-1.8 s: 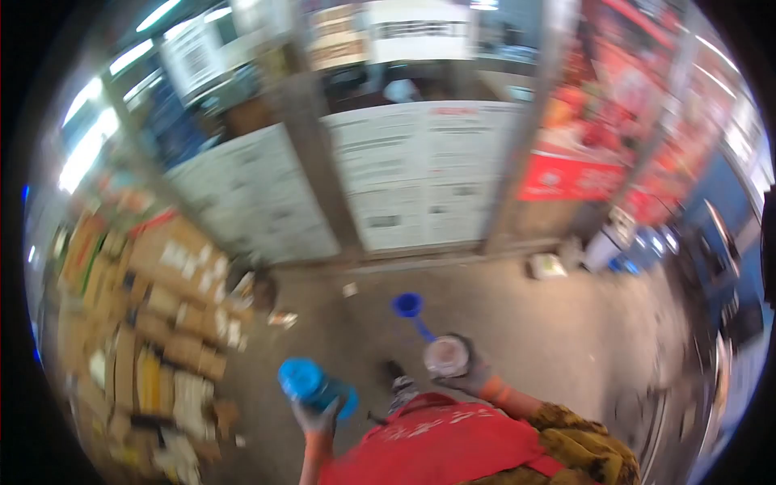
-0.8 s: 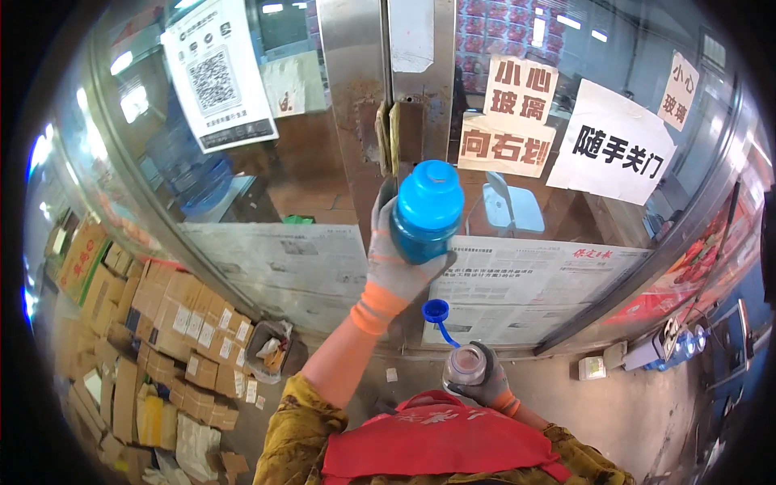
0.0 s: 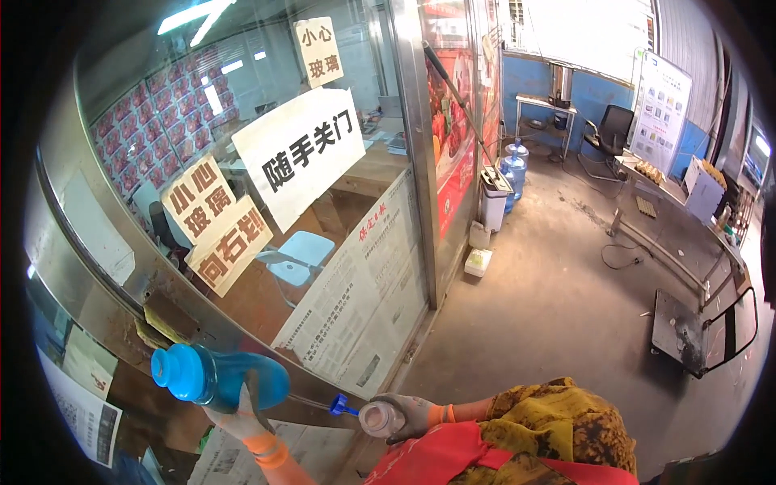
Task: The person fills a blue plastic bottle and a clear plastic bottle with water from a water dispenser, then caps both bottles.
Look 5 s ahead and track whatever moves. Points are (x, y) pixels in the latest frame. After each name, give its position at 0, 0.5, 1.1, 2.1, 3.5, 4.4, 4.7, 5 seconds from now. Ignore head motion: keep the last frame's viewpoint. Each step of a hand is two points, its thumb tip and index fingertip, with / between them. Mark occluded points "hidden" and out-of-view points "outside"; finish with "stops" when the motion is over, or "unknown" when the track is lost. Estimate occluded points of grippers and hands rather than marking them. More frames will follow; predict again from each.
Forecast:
blue plastic bottle: (236, 381) (254, 379) (260, 366) (223, 374) (198, 261) (198, 299) (200, 287) (200, 293)
light blue bottle cap: (181, 371) (227, 366) (250, 351) (218, 371) (195, 252) (186, 288) (187, 276) (194, 286)
clear bottle with tethered blue cap: (381, 418) (370, 418) (346, 394) (241, 335) (292, 258) (274, 263) (289, 266) (286, 271)
sliding glass door with signs: (309, 236) (312, 244) (311, 223) hidden hidden (302, 195) stops
left hand: (242, 382)/(200, 367) (279, 387)/(224, 367) (282, 381)/(235, 344) (237, 369)/(213, 373) (210, 263)/(190, 260) (203, 299)/(189, 293) (206, 289)/(193, 280) (210, 294)/(194, 290)
right hand: (389, 442)/(372, 401) (372, 438)/(359, 404) (356, 413)/(333, 380) (242, 351)/(240, 322) (286, 265)/(292, 239) (262, 275)/(277, 250) (276, 277)/(293, 252) (275, 282)/(286, 256)

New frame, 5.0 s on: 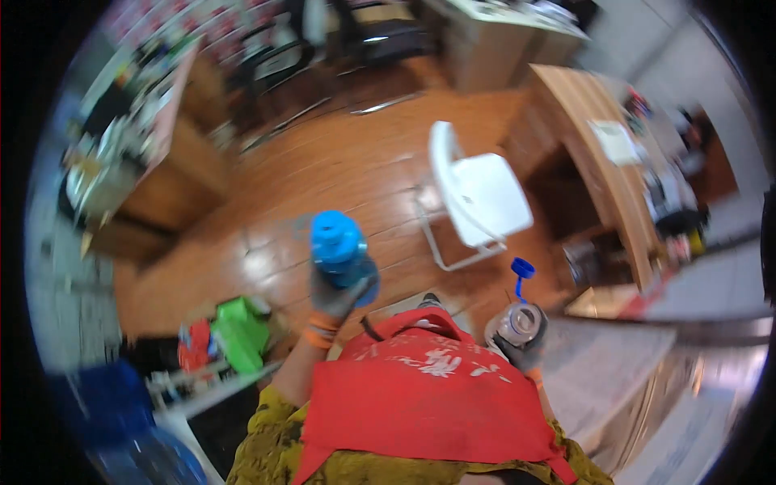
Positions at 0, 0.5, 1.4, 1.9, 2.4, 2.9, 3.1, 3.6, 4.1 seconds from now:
blue plastic bottle: (346, 263) (288, 355) (311, 354) (300, 345) (286, 342) (290, 350) (287, 351) (285, 353) (285, 361)
light blue bottle cap: (335, 236) (275, 347) (308, 356) (297, 347) (274, 343) (280, 345) (277, 348) (275, 351) (247, 358)
clear bottle with tethered blue cap: (514, 326) (347, 247) (288, 284) (285, 271) (282, 285) stops
left hand: (370, 284)/(332, 247) (305, 345)/(275, 358) (314, 343)/(303, 359) (308, 336)/(292, 347) (292, 331)/(279, 348) (300, 340)/(283, 355) (299, 342)/(282, 355) (295, 345)/(280, 359) (292, 353)/(281, 366)
right hand: (494, 340)/(532, 310) (356, 270)/(338, 226) (294, 293)/(281, 277) (289, 280)/(278, 266) (279, 314)/(256, 316) (286, 341)/(276, 355) (284, 342)/(272, 358) (275, 348)/(269, 357) (243, 358)/(239, 361)

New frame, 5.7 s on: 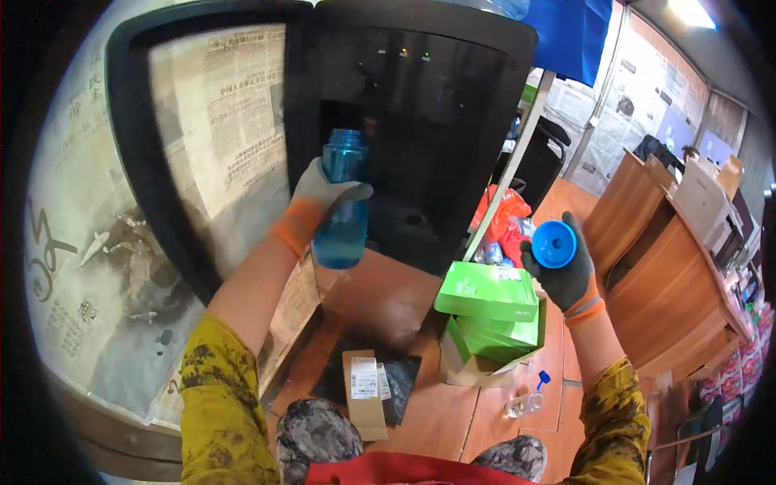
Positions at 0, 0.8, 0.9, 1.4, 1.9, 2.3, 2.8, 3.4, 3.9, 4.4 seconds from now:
blue plastic bottle: (342, 204) (364, 183) (365, 184) (372, 182) (367, 181) (353, 179) (345, 179) stops
light blue bottle cap: (553, 244) (406, 103) (412, 112) (441, 164) (468, 218) (467, 374) (461, 382) stops
left hand: (365, 188)/(342, 164) (385, 159)/(353, 140) (387, 159)/(356, 140) (392, 159)/(357, 139) (387, 161)/(356, 142) (377, 160)/(347, 145) (372, 155)/(346, 144) stops
right hand: (538, 248)/(547, 220) (397, 97)/(372, 80) (389, 88)/(356, 78) (365, 90)/(368, 77) (441, 213)/(446, 197) (462, 351)/(454, 352) (452, 364)/(451, 362) (446, 369)/(445, 366) stops

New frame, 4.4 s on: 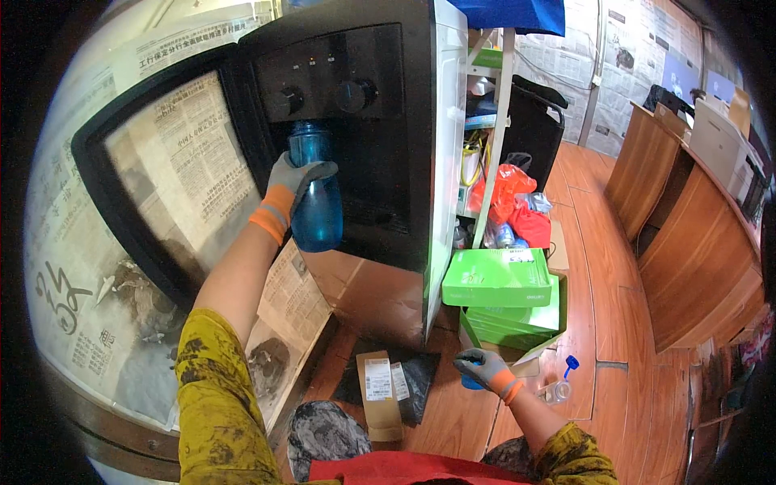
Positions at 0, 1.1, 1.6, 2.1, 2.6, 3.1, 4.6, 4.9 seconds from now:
light blue bottle cap: (472, 381) (471, 377) (478, 370) (473, 372) (468, 379) (462, 376) (472, 342) (479, 327)
left hand: (333, 163)/(310, 155) (333, 162)/(311, 155) (332, 161)/(310, 156) (331, 159)/(311, 156) (331, 160)/(311, 156) (331, 161)/(309, 156) (318, 153)/(303, 146) (311, 151)/(295, 146)
right hand: (456, 364)/(458, 360) (461, 357)/(459, 355) (473, 346)/(467, 345) (469, 346)/(463, 346) (464, 353)/(457, 354) (459, 356)/(459, 360) (490, 328)/(473, 344) (498, 325)/(485, 323)

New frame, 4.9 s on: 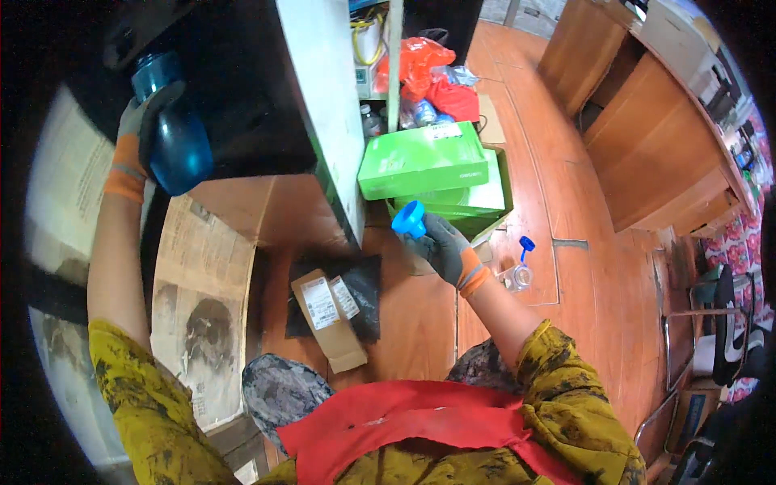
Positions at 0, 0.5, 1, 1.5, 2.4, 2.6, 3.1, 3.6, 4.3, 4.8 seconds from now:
blue plastic bottle: (173, 129) (175, 129) (184, 124) stops
light blue bottle cap: (410, 221) (415, 215) (420, 228) (422, 234) (419, 240) stops
left hand: (168, 85)/(158, 87) (177, 87)/(164, 85) (191, 86)/(175, 86) (196, 84)/(180, 86) (194, 86)/(177, 86) stops
right hand: (431, 215)/(415, 214) (435, 211)/(422, 211) (434, 214)/(425, 219) (437, 215)/(430, 223) (432, 220)/(423, 227) stops

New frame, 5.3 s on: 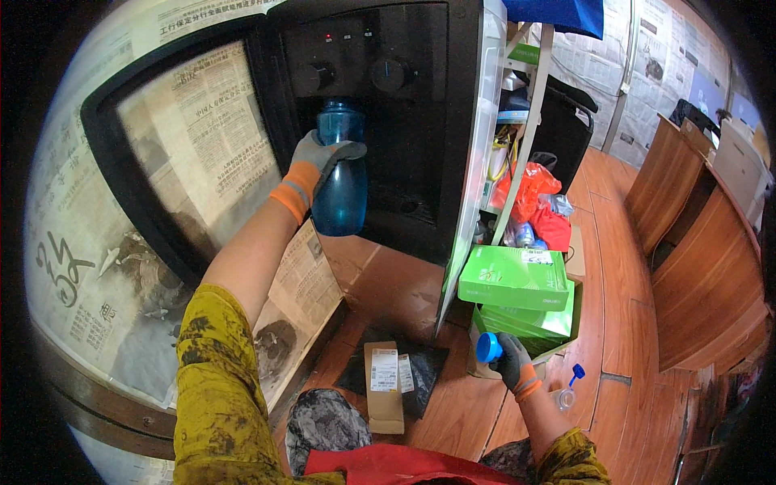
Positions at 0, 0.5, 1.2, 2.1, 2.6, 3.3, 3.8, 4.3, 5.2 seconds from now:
blue plastic bottle: (339, 171) (338, 172) (338, 173) (339, 172) (341, 173) (358, 174) (366, 172) (368, 173) (353, 184)
light blue bottle cap: (489, 347) (488, 348) (487, 348) (487, 348) (499, 347) (422, 123) hidden hidden (382, 159)
black dispenser knob: (319, 74) (319, 74) (319, 74) (319, 74) (319, 74) (319, 74) (316, 75) (315, 79) (277, 91)
left hand: (357, 142)/(335, 137) (357, 143)/(336, 135) (356, 145)/(336, 137) (354, 143)/(335, 137) (354, 146)/(337, 138) (372, 148)/(346, 141) (378, 150)/(353, 138) (381, 152)/(352, 137) (369, 175)/(341, 149)
right hand: (503, 334)/(497, 336) (503, 335)/(495, 335) (501, 335)/(494, 335) (501, 335)/(494, 336) (500, 338)/(503, 328) (402, 108)/(390, 86) (340, 73)/(318, 63) (334, 75)/(326, 72) (370, 151)/(337, 100)

